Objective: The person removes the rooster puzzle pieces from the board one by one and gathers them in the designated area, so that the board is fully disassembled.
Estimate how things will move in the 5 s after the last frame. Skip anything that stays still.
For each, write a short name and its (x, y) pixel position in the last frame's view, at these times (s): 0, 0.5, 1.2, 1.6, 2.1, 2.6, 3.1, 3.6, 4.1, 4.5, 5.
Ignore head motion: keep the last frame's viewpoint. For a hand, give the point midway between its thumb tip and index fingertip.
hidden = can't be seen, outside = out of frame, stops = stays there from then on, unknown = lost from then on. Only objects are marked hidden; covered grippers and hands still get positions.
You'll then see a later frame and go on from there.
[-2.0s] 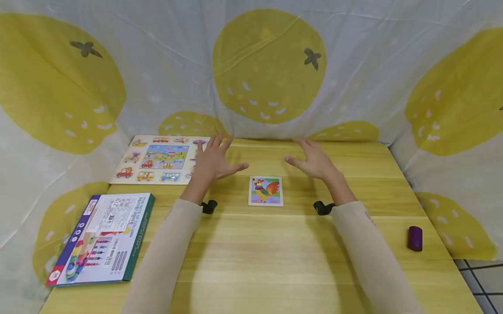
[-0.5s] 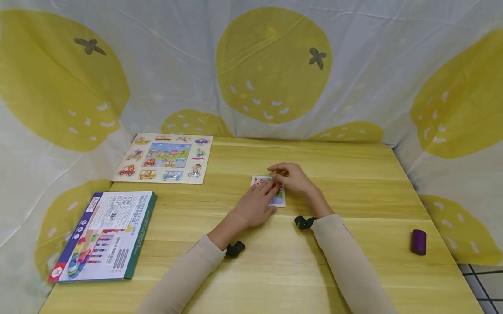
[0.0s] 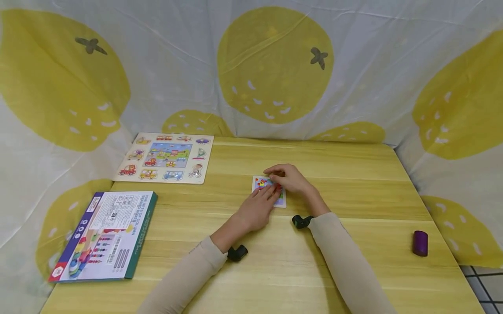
rooster head puzzle piece: (261, 182) (261, 182) (261, 182) (261, 182) (261, 182) (261, 182) (262, 184) (261, 185) (261, 182) (262, 181) (269, 176)
right hand: (261, 175) (258, 178) (256, 180) (257, 180) (253, 181) (253, 180) (252, 181) (252, 182) (254, 182) (256, 181) (262, 173)

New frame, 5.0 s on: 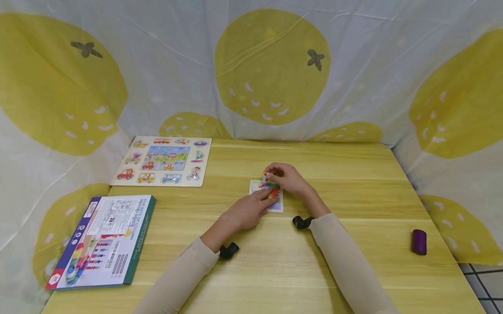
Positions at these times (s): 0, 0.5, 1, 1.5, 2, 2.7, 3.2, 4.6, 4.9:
rooster head puzzle piece: (268, 177) (283, 176) (294, 173) stops
right hand: (261, 174) (277, 172) (290, 170) (291, 172) (290, 173) (287, 170) (270, 173) (254, 179) (254, 180)

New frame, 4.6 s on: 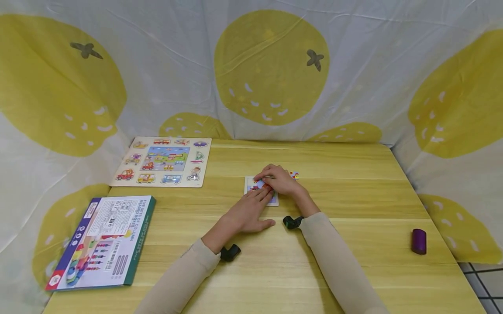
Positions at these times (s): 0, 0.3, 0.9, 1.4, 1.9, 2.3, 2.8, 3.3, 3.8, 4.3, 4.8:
blue and green puzzle piece: (261, 183) (260, 183) (261, 183) (259, 183) (260, 182) (265, 180) (275, 176) (298, 175) (308, 176) stops
right hand: (254, 180) (254, 180) (253, 180) (254, 179) (257, 180) (261, 177) (273, 174) (297, 174) (307, 173) stops

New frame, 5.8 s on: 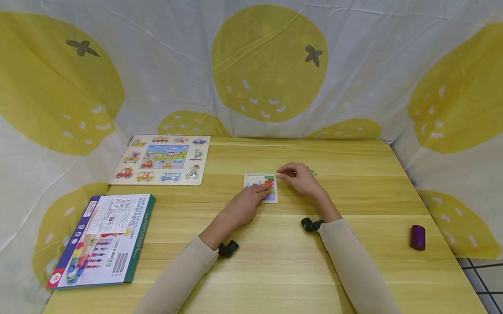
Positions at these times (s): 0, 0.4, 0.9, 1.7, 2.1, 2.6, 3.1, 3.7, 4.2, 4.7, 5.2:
green and red puzzle piece: (270, 180) (270, 180) (269, 182) (269, 181) (270, 178) (271, 178) (286, 172) (313, 170) (326, 173) stops
right hand: (274, 174) (267, 177) (263, 179) (265, 180) (264, 177) (265, 177) (281, 171) (310, 167) (324, 170) stops

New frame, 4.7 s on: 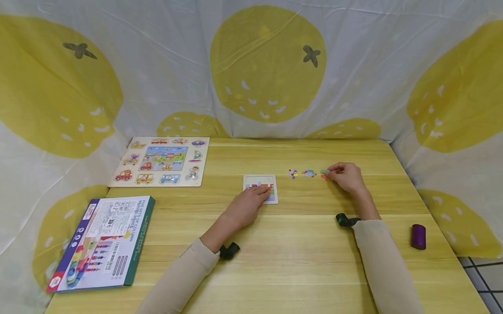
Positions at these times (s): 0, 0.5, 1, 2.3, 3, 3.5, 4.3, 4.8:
left hand: (261, 197) (258, 199) (267, 207) (268, 210) (270, 217) unknown
right hand: (324, 172) (324, 172) (313, 167) (255, 183) (251, 184) (252, 184) (251, 182) (248, 186)

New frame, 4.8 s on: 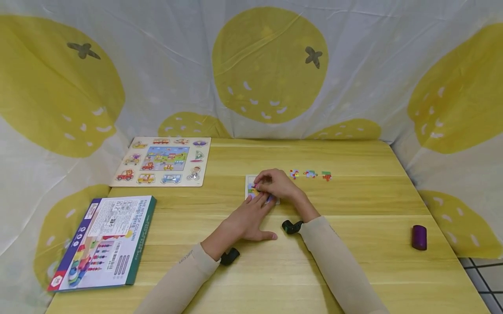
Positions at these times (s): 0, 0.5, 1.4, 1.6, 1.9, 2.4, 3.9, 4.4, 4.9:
blue and magenta puzzle piece: (255, 188) (257, 184) (292, 183) (296, 185) (296, 185) (296, 184) hidden hidden hidden
right hand: (250, 186) (256, 181) (289, 182) (292, 184) (293, 185) (292, 184) (260, 180) stops

